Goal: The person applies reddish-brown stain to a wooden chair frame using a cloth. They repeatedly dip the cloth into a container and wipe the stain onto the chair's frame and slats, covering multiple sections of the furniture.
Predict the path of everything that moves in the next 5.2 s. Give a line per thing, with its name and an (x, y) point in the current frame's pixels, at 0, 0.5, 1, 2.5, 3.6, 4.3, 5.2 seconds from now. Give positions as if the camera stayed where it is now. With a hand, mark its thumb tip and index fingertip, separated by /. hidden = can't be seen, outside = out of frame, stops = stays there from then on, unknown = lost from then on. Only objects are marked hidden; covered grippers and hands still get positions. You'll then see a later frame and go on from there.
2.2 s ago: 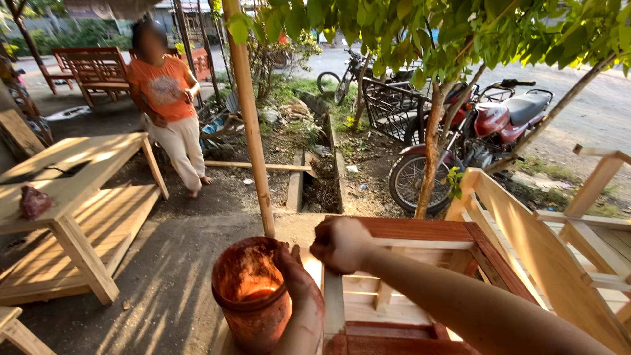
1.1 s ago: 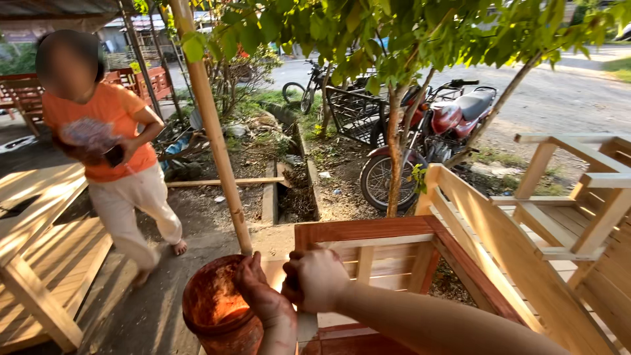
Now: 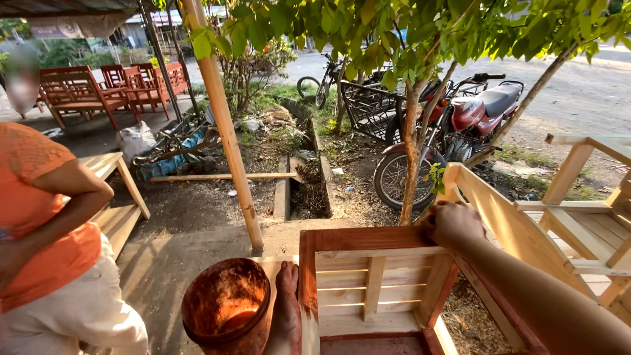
stain-soaked reddish-brown cloth: (430, 226) (307, 231) (327, 202) (430, 239) (410, 249) (426, 249) (422, 246)
left hand: (280, 270)/(284, 259) (274, 272)/(286, 270) (269, 271)/(277, 268) (278, 262)/(292, 269) (286, 260)/(293, 270) (284, 265)/(302, 271) (286, 265)/(305, 274)
right hand: (422, 222)/(431, 221) (299, 231)/(311, 226) (321, 197)/(325, 206) (438, 261)/(428, 257) (418, 261)/(394, 249) (439, 264)/(407, 249) (432, 267)/(411, 257)

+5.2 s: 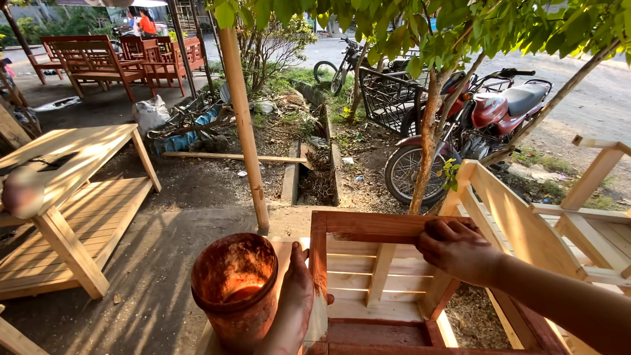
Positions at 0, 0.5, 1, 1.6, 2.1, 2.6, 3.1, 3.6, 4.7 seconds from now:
stain-soaked reddish-brown cloth: (432, 238) (342, 230) (354, 229) (374, 255) (385, 261) (398, 278) (342, 274) (348, 253) (347, 270)
left hand: (294, 244)/(311, 255) (297, 238)/(305, 247) (295, 242)/(316, 246) (303, 244)/(309, 249) (389, 271)/(364, 227) (362, 220)/(364, 218) (304, 221)/(308, 233) (308, 225)/(323, 263) (312, 225)/(327, 262)
right hand: (440, 259)/(420, 248) (346, 258)/(337, 252) (361, 246)/(347, 241) (362, 234)/(364, 233) (378, 209)/(377, 216) (386, 258)/(392, 252) (341, 217)/(336, 236) (348, 188)/(346, 203) (343, 230)/(338, 238)

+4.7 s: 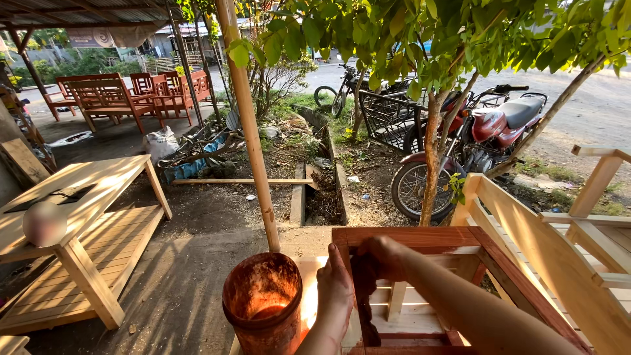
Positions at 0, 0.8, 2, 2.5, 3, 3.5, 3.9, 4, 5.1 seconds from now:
stain-soaked reddish-brown cloth: (365, 286) (363, 281) (373, 276) (372, 271) (397, 280) (373, 280) (375, 295) (357, 291) (347, 283)
left hand: (329, 242)/(345, 279) (331, 241)/(350, 279) (334, 241)/(356, 272) (337, 242)/(358, 269) (339, 246)/(341, 253) (335, 243)/(351, 276) (326, 242)/(342, 279) (321, 245)/(343, 276) (311, 245)/(320, 256)
right hand: (358, 247)/(354, 254) (347, 228)/(343, 242) (377, 227)/(367, 238) (367, 230)/(361, 243) (402, 226)/(402, 237) (376, 225)/(370, 239) (346, 228)/(340, 240) (344, 235)/(337, 255) (344, 238)/(338, 253)

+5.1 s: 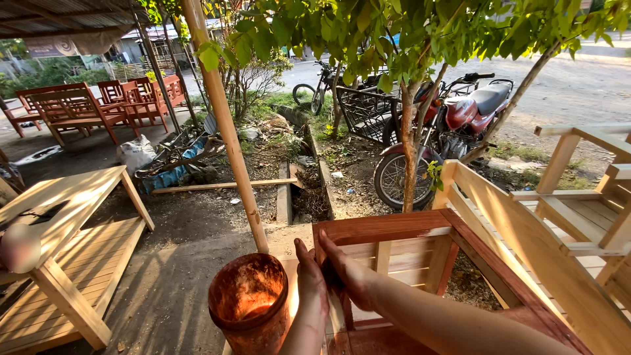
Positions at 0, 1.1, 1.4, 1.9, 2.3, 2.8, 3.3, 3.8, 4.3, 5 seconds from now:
stain-soaked reddish-brown cloth: (333, 276) (348, 313) (337, 277) (338, 267) (323, 266) (342, 323) (356, 308) (402, 269) (399, 237) (417, 292)
left hand: (296, 243)/(306, 253) (300, 243)/(329, 247) (302, 246)/(311, 256) (301, 246)/(303, 252) (297, 246)/(303, 254) (294, 243)/(300, 247) (297, 239)/(304, 247) (325, 244)/(316, 240) (430, 235)/(413, 225) (411, 215)/(413, 225)
right hand: (327, 233)/(324, 248) (333, 252)/(334, 314) (339, 224)/(314, 264) (331, 248)/(324, 255) (320, 251)/(314, 263) (336, 324)/(332, 316) (340, 321)/(335, 309) (396, 230)/(380, 229) (395, 215)/(384, 220) (472, 249)/(443, 271)

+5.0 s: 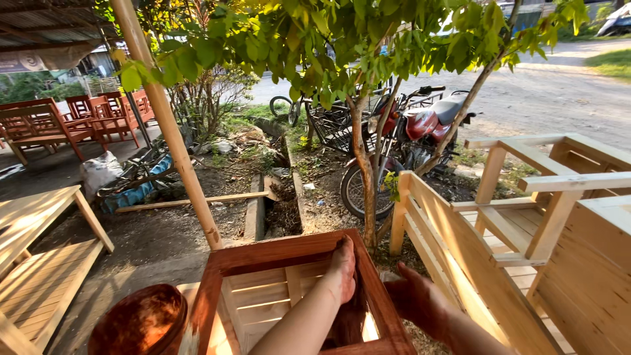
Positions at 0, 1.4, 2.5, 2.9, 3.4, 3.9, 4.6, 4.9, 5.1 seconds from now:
stain-soaked reddish-brown cloth: (351, 311) (350, 314) (377, 317) (372, 334) (364, 337) (358, 321) (303, 312) (323, 293) (328, 283)
left hand: (344, 232)/(352, 241) (346, 227)/(350, 240) (384, 267)/(384, 280) (389, 292)/(381, 305) (385, 293)/(376, 310) (358, 244)/(363, 256) (298, 258)/(301, 263) (311, 270)/(312, 268) (328, 269)/(325, 268)
right hand: (401, 265)/(376, 288) (399, 261)/(370, 294) (404, 247)/(371, 280) (402, 249)/(375, 283) (395, 243)/(362, 286) (398, 250)/(367, 288) (396, 246)/(370, 282) (396, 247)/(372, 281) (391, 253)/(365, 285)

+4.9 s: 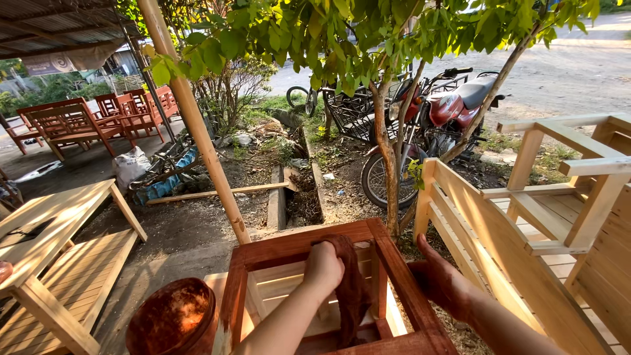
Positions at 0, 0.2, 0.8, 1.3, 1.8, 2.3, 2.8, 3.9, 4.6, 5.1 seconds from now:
stain-soaked reddish-brown cloth: (351, 281) (356, 272) (355, 279) (335, 277) (333, 284) (357, 288) (361, 279) (339, 268) (359, 312) (295, 326)
left hand: (338, 258)/(339, 257) (355, 257)/(352, 257) (358, 245)/(363, 239) (338, 248)/(345, 240) (315, 255)/(322, 248) (359, 250)/(362, 234) (359, 238)/(360, 229) (323, 220)/(323, 215) (229, 306)/(227, 299) (254, 310)/(255, 304)
right hand: (426, 236)/(400, 270) (421, 242)/(393, 273) (424, 246)/(391, 280) (419, 249)/(394, 277) (421, 251)/(385, 283) (414, 259)/(386, 287) (422, 255)/(389, 281) (401, 246)/(405, 224) (360, 274)/(342, 288) (291, 309)/(288, 302)

